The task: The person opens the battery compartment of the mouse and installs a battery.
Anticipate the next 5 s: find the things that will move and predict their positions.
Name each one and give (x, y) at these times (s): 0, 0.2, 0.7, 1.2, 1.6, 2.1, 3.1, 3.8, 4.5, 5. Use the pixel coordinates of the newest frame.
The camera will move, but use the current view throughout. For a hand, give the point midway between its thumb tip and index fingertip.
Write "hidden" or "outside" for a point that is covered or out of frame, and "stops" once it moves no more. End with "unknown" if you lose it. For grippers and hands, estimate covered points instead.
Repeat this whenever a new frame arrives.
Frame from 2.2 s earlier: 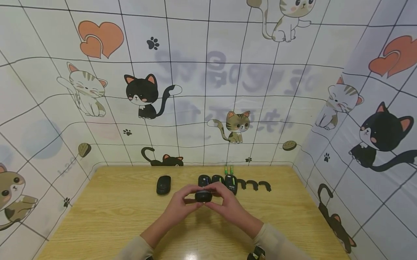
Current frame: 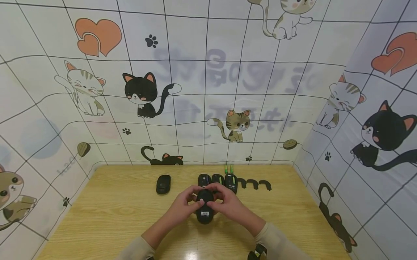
black battery cover: (205, 196) (205, 196) (205, 197) (206, 195) (206, 194) (207, 191) (219, 182) (233, 180) (250, 178) (259, 176)
right hand: (208, 197) (208, 197) (207, 198) (208, 197) (208, 195) (211, 190) (222, 182) (236, 180) (253, 177) (262, 176)

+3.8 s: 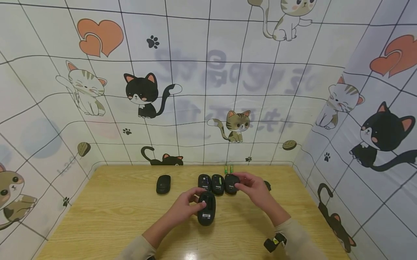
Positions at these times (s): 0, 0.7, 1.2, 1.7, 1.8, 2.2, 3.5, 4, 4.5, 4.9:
black battery cover: (233, 180) (249, 178) (258, 177) (267, 177) (269, 177) (274, 179) (277, 183) stops
right hand: (236, 180) (253, 178) (262, 176) (272, 176) (274, 177) (278, 178) (280, 183) (279, 183) (281, 182) (277, 179)

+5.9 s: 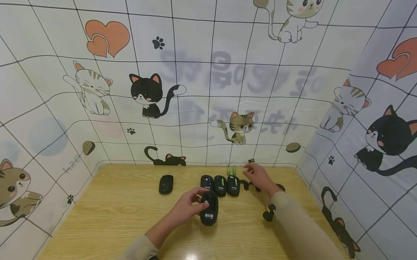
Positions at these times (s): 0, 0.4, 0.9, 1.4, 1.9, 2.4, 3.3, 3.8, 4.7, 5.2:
green battery: (235, 170) (235, 170) (233, 171) (233, 170) (234, 170) (233, 170) (234, 168) (232, 170) (228, 177) (224, 180)
right hand: (246, 170) (239, 168) (236, 169) (236, 170) (236, 169) (236, 168) (236, 165) (235, 167) (231, 173) (228, 177)

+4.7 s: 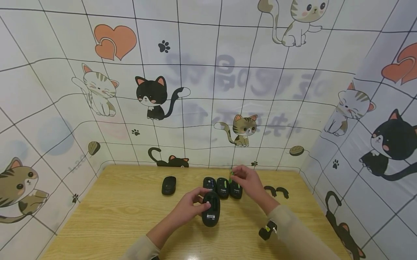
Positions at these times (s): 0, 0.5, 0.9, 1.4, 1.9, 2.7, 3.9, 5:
green battery: (231, 178) (227, 182) (223, 185) (218, 192) (215, 199) stops
right hand: (234, 175) (230, 179) (227, 182) (222, 188) (218, 194) (216, 198) (216, 200) (216, 196)

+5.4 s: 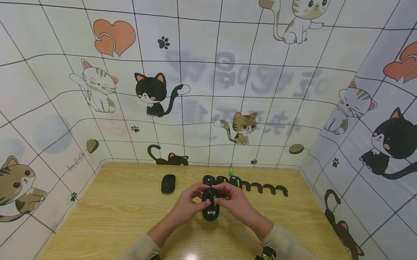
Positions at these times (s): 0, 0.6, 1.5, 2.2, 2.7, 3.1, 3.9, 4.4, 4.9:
black wireless mouse: (210, 204) (211, 203) (212, 203) (210, 203) (210, 202) (208, 200) (202, 196) (201, 193) (196, 189)
green battery: (214, 200) (215, 200) (215, 200) (215, 200) (214, 200) (212, 196) (207, 192) (206, 189) (202, 185)
left hand: (214, 196) (214, 196) (214, 194) (214, 195) (214, 194) (210, 191) (205, 188) (204, 193) (199, 190)
right hand: (215, 195) (216, 194) (216, 192) (215, 192) (215, 191) (211, 195) (207, 196) (207, 193) (201, 190)

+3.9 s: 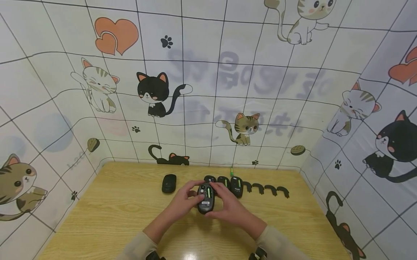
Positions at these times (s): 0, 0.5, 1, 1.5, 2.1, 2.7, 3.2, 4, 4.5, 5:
black wireless mouse: (206, 199) (205, 195) (200, 191) (195, 184) stops
green battery: (208, 193) (208, 189) (203, 185) (199, 178) (199, 178) (200, 180) stops
left hand: (207, 189) (206, 194) (201, 191) (198, 184) (198, 184) (198, 187) (193, 183) (174, 180) (170, 182) (170, 183)
right hand: (209, 197) (208, 194) (203, 191) (198, 185) (198, 183) (198, 186) (198, 184) (180, 181) (172, 182) (170, 188)

